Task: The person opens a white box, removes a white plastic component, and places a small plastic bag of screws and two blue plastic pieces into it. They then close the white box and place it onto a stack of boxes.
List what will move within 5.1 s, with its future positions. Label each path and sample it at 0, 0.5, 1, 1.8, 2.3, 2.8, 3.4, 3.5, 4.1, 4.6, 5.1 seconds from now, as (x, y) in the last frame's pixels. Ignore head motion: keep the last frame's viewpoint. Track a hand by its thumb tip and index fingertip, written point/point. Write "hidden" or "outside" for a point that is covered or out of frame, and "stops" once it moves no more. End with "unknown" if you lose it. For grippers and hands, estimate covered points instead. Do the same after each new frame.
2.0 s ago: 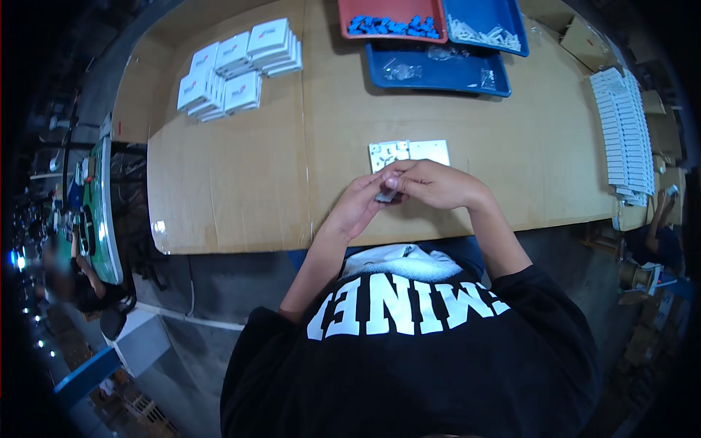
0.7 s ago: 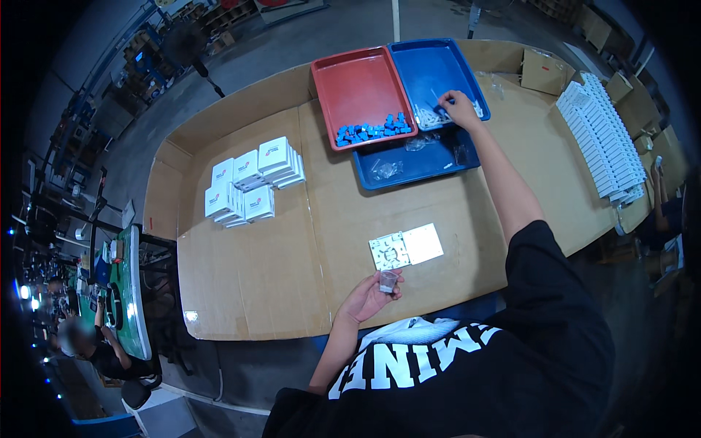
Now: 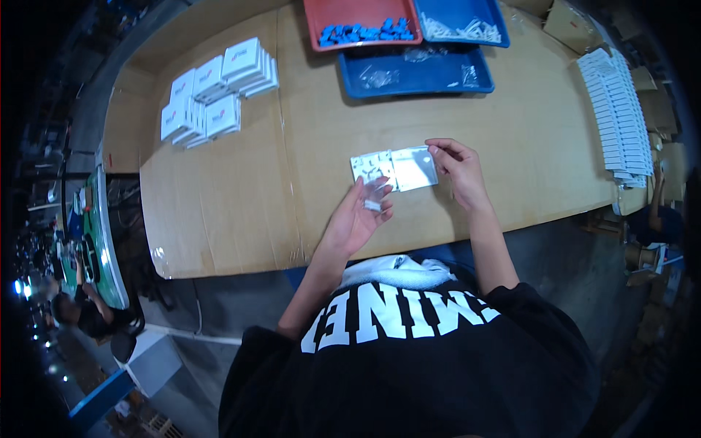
small clear bag of screws: (375, 196) (384, 196) (380, 195) (377, 186) (374, 185) (367, 184) (360, 188) (360, 186) (369, 191) (367, 189) (364, 183)
thin translucent plastic sleeve: (416, 150) (392, 171) (379, 185) hidden hidden hidden hidden hidden hidden hidden hidden
left hand: (355, 181)/(382, 181) (369, 181)/(394, 183) (369, 181)/(391, 183) (369, 182)/(385, 182) (356, 176)/(361, 169) (352, 177)/(358, 170) (345, 180)/(351, 176) (345, 181)/(349, 175) (361, 189)/(359, 181) (354, 183)/(358, 180) (342, 173)/(357, 173)
right hand: (433, 147)/(429, 143) (405, 168)/(402, 163) (389, 186)/(387, 185) (387, 181)/(385, 175) (378, 175)/(377, 153) (378, 173)/(377, 168) (369, 179)/(367, 174) (365, 180)/(363, 174) (372, 186)/(369, 179) (374, 184)/(373, 179) (376, 181)/(370, 178)

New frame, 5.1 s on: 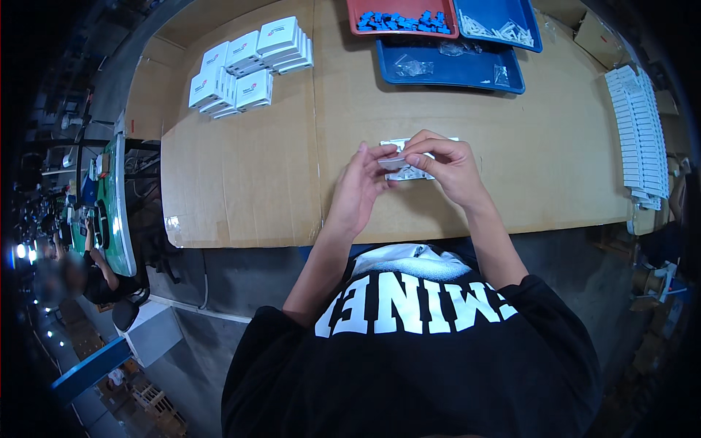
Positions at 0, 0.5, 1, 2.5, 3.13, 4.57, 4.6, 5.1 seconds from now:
left hand: (374, 151)/(389, 154) (383, 158)/(385, 150) (391, 160)/(389, 148) (378, 162)/(373, 147) (388, 161)/(394, 156) (397, 166)/(395, 157) (397, 166)/(396, 157) (392, 173)/(394, 166)
right hand: (408, 163)/(402, 159) (423, 166)/(415, 147) (403, 169)/(402, 162) (408, 158)/(408, 153) (410, 157)/(412, 152) (426, 165)/(420, 163) stops

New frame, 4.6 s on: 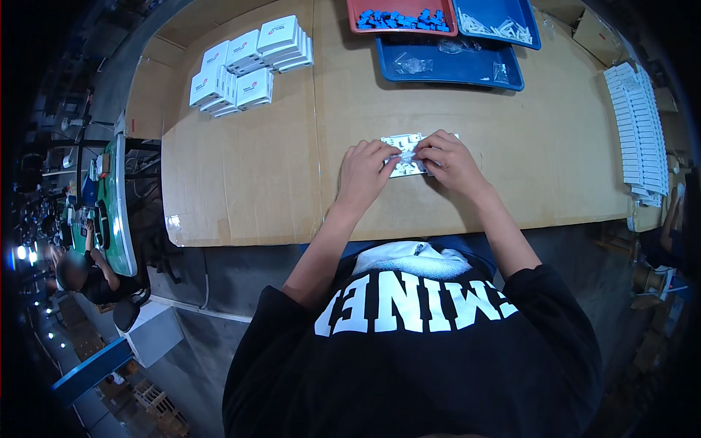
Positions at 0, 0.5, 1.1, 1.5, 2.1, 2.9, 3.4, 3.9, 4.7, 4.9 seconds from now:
small blue plastic connector: hidden hidden hidden hidden hidden (427, 5) (411, 123) (393, 140) stops
left hand: (398, 163)/(397, 154) (393, 170)/(395, 162) (397, 178)/(395, 164) (399, 177)/(392, 146) (402, 179)/(388, 138) (402, 179)/(388, 140) (403, 176)/(386, 133) stops
right hand: (426, 162)/(421, 159) (423, 163)/(420, 157) (424, 164)/(423, 162) (435, 124)/(432, 121) (398, 18)/(392, 9) (439, 3)/outside (417, 125)/(408, 114) (398, 150)/(397, 135) (397, 159)/(394, 142) (413, 150)/(407, 130)

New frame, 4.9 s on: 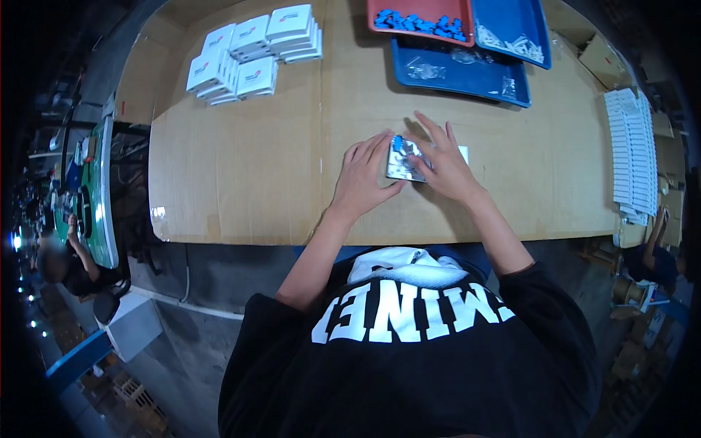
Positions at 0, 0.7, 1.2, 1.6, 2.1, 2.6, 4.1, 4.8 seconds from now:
white plastic box base: (405, 161) (390, 161) (377, 171) (391, 176) (414, 182) (417, 185) (414, 188) (400, 192)
white box lid with logo: (461, 157) (456, 167) (443, 175) (508, 140) (467, 164) (438, 169) (422, 168) (434, 201)
small clear bag of screws: (406, 162) (394, 163) (378, 174) (393, 179) (417, 185) (419, 185) (415, 188) hidden
small blue plastic connector: (398, 142) (394, 149) (398, 182) (411, 186) (435, 195) (438, 197) (431, 200) hidden
left hand: (401, 183)/(391, 136) (395, 174)/(367, 135) (349, 158)/(388, 145) (362, 158)/(408, 162) (390, 158)/(434, 165) (392, 159)/(432, 162) (401, 165)/(425, 167) (394, 163)/(424, 164)
right hand: (418, 157)/(414, 136) (458, 166)/(453, 160) (434, 185)/(445, 156) (528, 130)/(485, 108) (464, 141)/(436, 126) (431, 169)/(413, 150) (416, 165)/(404, 167) (415, 210)/(409, 168)

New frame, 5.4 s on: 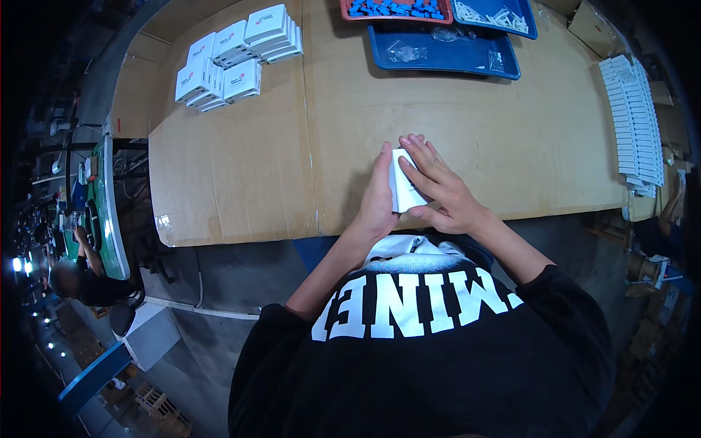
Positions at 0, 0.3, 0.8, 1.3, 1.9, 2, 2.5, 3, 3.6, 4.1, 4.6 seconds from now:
white plastic box base: (393, 184) (379, 192) (412, 199) (413, 218) (413, 156) (431, 164) (414, 172) (414, 173) (415, 171) (421, 155) (407, 176)
white box lid with logo: (410, 182) (406, 192) (413, 216) (414, 232) (417, 175) (425, 183) (415, 186) (414, 187) (415, 182) (420, 176) (411, 182)
left hand: (385, 146)/(414, 141) (411, 168)/(421, 143) (427, 224)/(440, 182) (420, 247)/(446, 202) (398, 176)/(362, 120) (413, 189)/(392, 135) (413, 194)/(411, 162) (411, 196)/(409, 164) (413, 186)/(407, 154) (412, 186)/(404, 158) (397, 176)/(411, 167)
right hand: (409, 210)/(399, 160) (433, 172)/(430, 145) (443, 217)/(430, 194) (439, 231)/(426, 213) (430, 184)/(430, 152) (430, 185)/(428, 150) (432, 192)/(428, 164) (431, 192)/(427, 166) (431, 187)/(427, 163) (436, 179)/(435, 149) (434, 162)/(424, 136)

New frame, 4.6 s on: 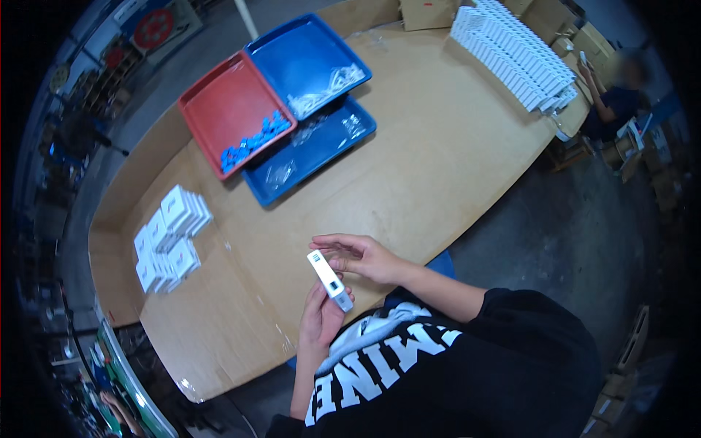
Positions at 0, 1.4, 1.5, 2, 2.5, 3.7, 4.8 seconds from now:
white plastic box base: (328, 278) (492, 37) (487, 30) (480, 29) (482, 29) (479, 38) (480, 26)
white box lid with logo: (333, 280) (494, 35) (488, 28) (481, 27) (483, 27) (481, 36) (481, 24)
left hand: (318, 284)/(328, 268) (446, 202)/(424, 166) (446, 206)/(424, 166) unknown
right hand: (332, 261)/(317, 243) (480, 37)/(499, 36) (477, 32)/(496, 32) (470, 28)/(489, 28) (471, 28)/(489, 29) (481, 41)/(494, 37) (473, 24)/(482, 20)

